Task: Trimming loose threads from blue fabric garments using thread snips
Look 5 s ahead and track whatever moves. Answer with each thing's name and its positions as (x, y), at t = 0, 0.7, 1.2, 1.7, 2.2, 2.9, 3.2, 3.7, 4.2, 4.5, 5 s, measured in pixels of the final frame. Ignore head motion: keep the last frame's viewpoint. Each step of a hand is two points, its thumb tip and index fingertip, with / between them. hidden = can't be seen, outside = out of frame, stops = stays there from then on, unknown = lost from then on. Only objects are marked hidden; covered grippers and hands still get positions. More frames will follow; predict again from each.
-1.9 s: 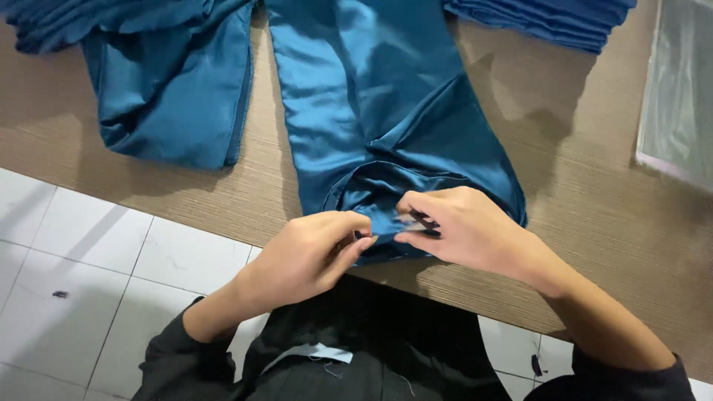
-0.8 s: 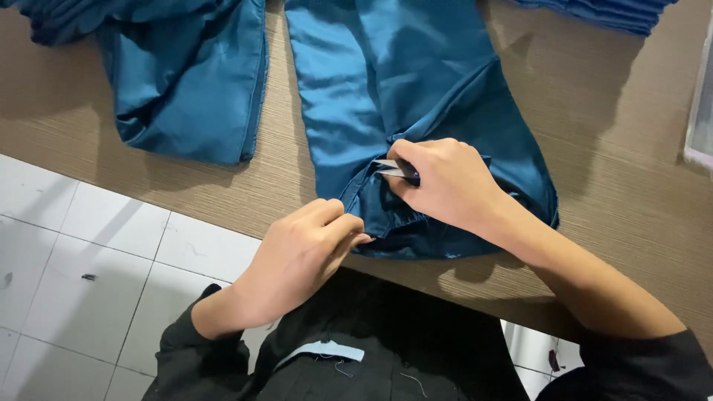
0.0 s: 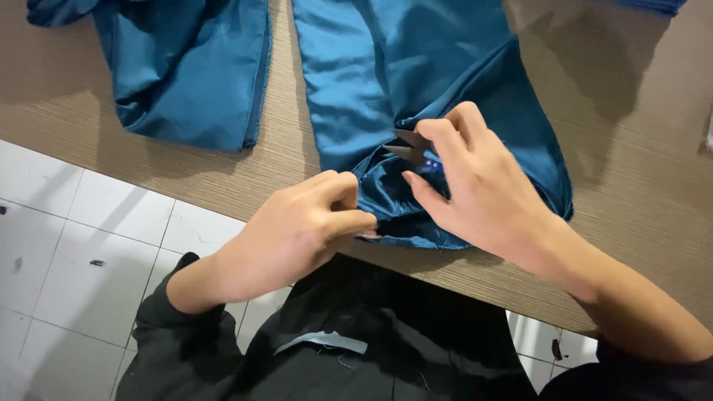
thread snips: (419, 153) (396, 194) (405, 192) (398, 194) (397, 194) (407, 218) (403, 224) (402, 227) (396, 232) (393, 230) (406, 220)
left hand: (359, 226)/(370, 231) (372, 232)/(369, 238) (363, 219)/(362, 219) (376, 237)/(362, 217) (366, 237)/(361, 241) (377, 246)/(380, 234) (379, 249)/(378, 237) (367, 235)/(372, 232) (366, 239)/(372, 237) (372, 246)/(375, 242) (365, 242)/(374, 238)
right hand: (410, 173)/(420, 132) (395, 188)/(390, 177) (394, 199)/(389, 188) (396, 203)/(384, 184) (395, 200)/(392, 186) (416, 221)/(432, 219) (412, 231)/(429, 226) (405, 242)/(429, 235) (401, 246)/(422, 240) (399, 245)/(419, 238) (410, 237)/(425, 223)

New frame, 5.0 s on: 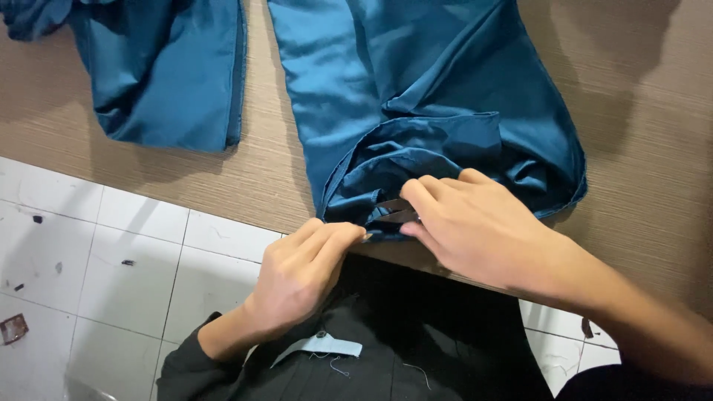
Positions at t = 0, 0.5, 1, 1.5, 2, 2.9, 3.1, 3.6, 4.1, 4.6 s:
thread snips: (400, 211) (395, 187) (397, 167) (384, 174) (370, 174) (380, 165) (383, 158) (387, 157) (473, 138) (551, 180)
left hand: (350, 239)/(360, 235) (378, 228)/(370, 235) (365, 198)/(362, 205) (342, 179)/(342, 176) (339, 181)/(343, 181) (331, 185)/(342, 178) (336, 177)/(338, 181) (158, 132)/(162, 134) (396, 201)/(392, 189) (473, 209)/(430, 200)
right hand: (405, 228)/(421, 212) (401, 190)/(383, 179) (380, 180)/(384, 170) (386, 182)/(414, 180) (381, 168)/(402, 170) (378, 174)/(405, 167) (386, 170)/(392, 152) (385, 171)/(408, 159) (465, 175)/(475, 126) (520, 201)/(542, 174)

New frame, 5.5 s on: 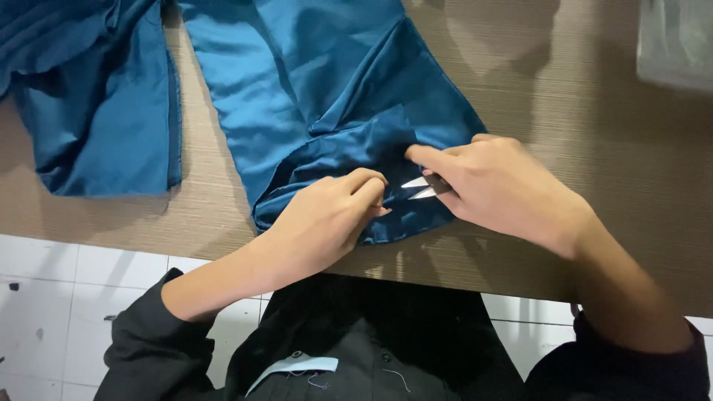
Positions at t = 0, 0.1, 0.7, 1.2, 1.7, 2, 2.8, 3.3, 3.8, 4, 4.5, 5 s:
thread snips: (430, 185) (433, 179) (459, 175) (444, 179) (439, 161) (432, 157) (420, 150) (434, 131) (426, 136) (431, 143) (434, 157) (416, 152)
teal satin trousers: (339, 117) (337, 116) (340, 106) (337, 98) (337, 105) (332, 107) (325, 102) (330, 102) (329, 103) (330, 104) (328, 91) (328, 92)
left hand: (381, 206)/(372, 202) (386, 204)/(378, 195) (390, 155)/(377, 161) (379, 146)/(367, 155) (384, 182)/(378, 189) (377, 182)/(370, 189) (362, 188)/(350, 193) (153, 316)/(154, 322) (367, 190)/(354, 176) (375, 187)/(357, 189) (387, 153)/(385, 149) (391, 152)/(385, 157)
right hand: (441, 181)/(419, 162) (437, 175)/(416, 147) (451, 184)/(438, 178) (442, 197)/(438, 172) (436, 181)/(451, 164) (432, 173)/(442, 157) (426, 162)/(440, 161) (441, 150)/(444, 132) (424, 156)/(430, 127) (431, 162)/(439, 134) (433, 172)/(452, 163) (418, 164)/(441, 159)

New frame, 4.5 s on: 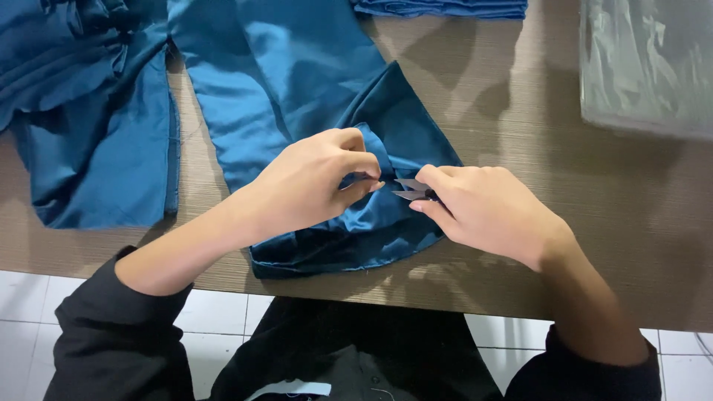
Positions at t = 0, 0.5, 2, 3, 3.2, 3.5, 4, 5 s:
thread snips: (418, 190) (401, 186) (437, 204) (432, 159) (429, 151) (432, 141) (440, 133) (407, 162)
left hand: (377, 187)/(375, 184) (380, 187)/(375, 191) (369, 253)/(375, 203) (359, 155)/(361, 158) (362, 158)/(362, 168) (372, 170)/(374, 172) (396, 162)/(391, 166) (393, 146)/(388, 143)
right hand: (418, 204)/(434, 196) (404, 197)/(424, 193) (425, 225)/(426, 194) (438, 137)/(426, 132) (444, 129)/(424, 126) (437, 137)/(425, 129) (427, 136)/(423, 125) (408, 174)/(417, 165)

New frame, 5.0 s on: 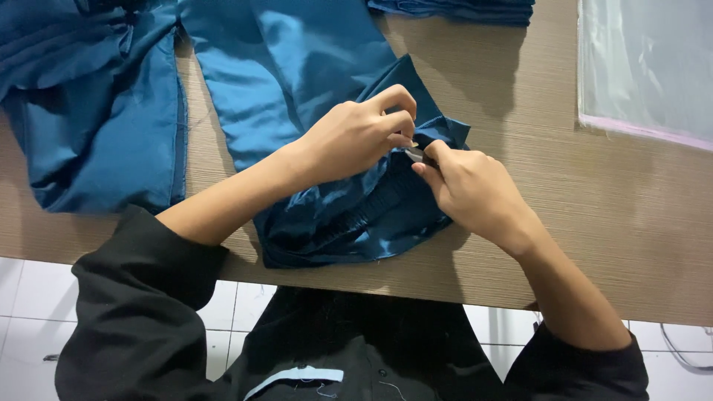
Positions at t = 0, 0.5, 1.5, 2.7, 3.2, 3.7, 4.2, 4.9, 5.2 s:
thread snips: (420, 156) (419, 155) (414, 156) (434, 172) (428, 166) (429, 166) (406, 181) (371, 206) (368, 208)
left hand: (411, 139)/(405, 136) (412, 141)/(403, 140) (410, 139)/(405, 135) (320, 222)/(313, 197) (371, 229)/(349, 192) (347, 211)/(352, 209) (341, 200)/(352, 207) (347, 201)/(349, 211) (346, 201)/(344, 213)
right hand: (421, 168)/(429, 160) (421, 167)/(427, 161) (416, 167)/(422, 162) (422, 164)/(431, 166) (408, 169)/(420, 153) (409, 168)/(417, 148) (389, 197)/(411, 171) (365, 211)/(385, 200) (363, 211)/(383, 200)

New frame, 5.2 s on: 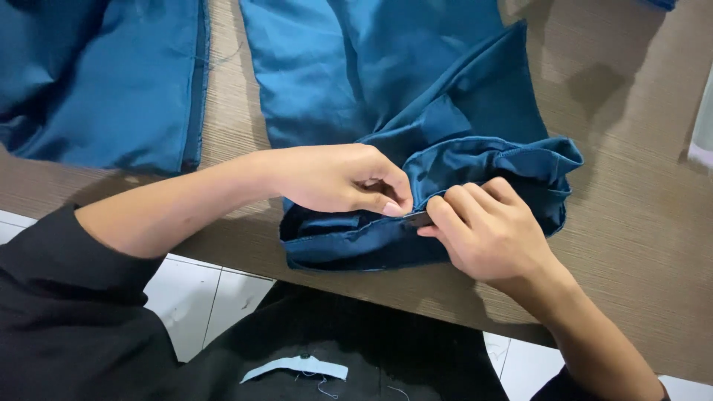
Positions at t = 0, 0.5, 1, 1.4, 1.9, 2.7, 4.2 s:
thread snips: (421, 219) (419, 217) (420, 216) (436, 219) (426, 216) (422, 218) (452, 220)
left hand: (401, 212)/(395, 224) (400, 209)/(411, 218) (400, 209)/(410, 217) (400, 208)/(409, 217) (401, 209)/(412, 216) (400, 210)/(413, 219) (384, 228)/(409, 214)
right hand: (414, 222)/(441, 213) (420, 217)/(424, 207) (424, 212)/(426, 203) (430, 233)/(437, 204) (430, 217)/(432, 202) (423, 216)/(431, 210) (440, 223)/(465, 213)

